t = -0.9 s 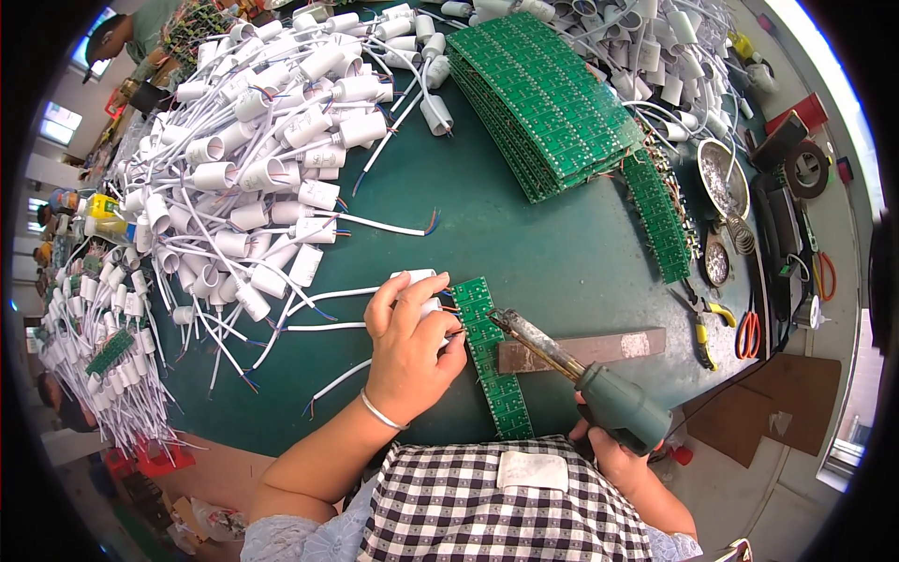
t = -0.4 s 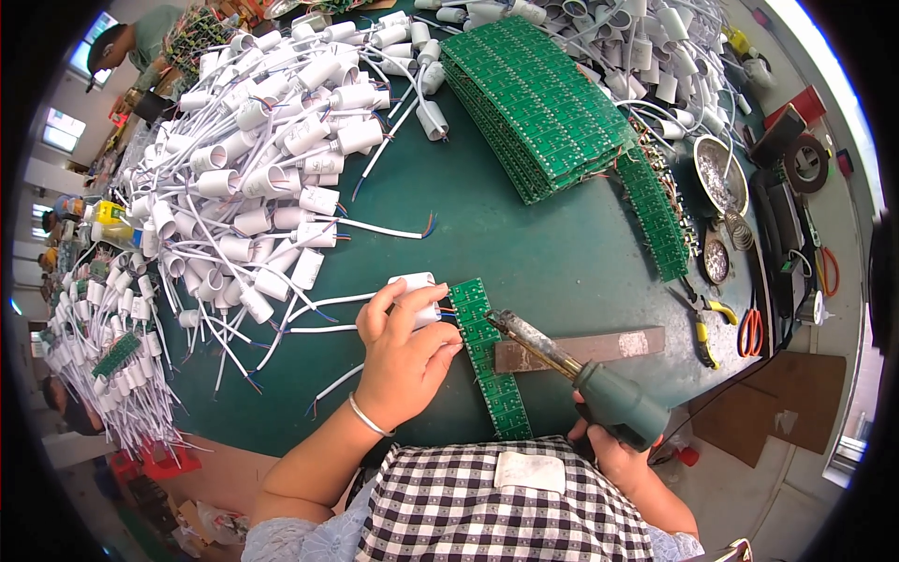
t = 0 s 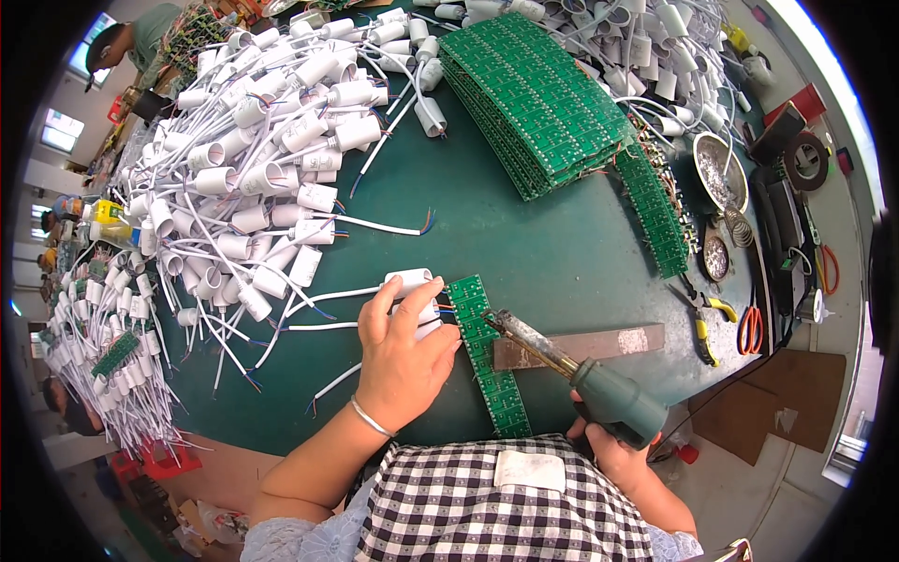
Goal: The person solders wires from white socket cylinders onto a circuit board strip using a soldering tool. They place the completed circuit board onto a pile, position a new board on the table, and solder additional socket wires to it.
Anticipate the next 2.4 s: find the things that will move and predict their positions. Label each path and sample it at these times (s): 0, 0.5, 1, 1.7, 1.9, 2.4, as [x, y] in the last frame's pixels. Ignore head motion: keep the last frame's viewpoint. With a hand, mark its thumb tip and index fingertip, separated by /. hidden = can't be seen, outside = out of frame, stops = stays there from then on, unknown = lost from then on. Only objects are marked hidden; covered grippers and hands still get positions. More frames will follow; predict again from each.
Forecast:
green-handled soldering gun: [603, 392] [590, 402] [584, 403] [602, 396] [606, 393] [620, 385]
right hand: [584, 427]/[584, 399] [570, 437]/[571, 413] [566, 441]/[565, 414] [575, 431]/[575, 414] [581, 426]/[578, 412] [596, 421]/[604, 384]

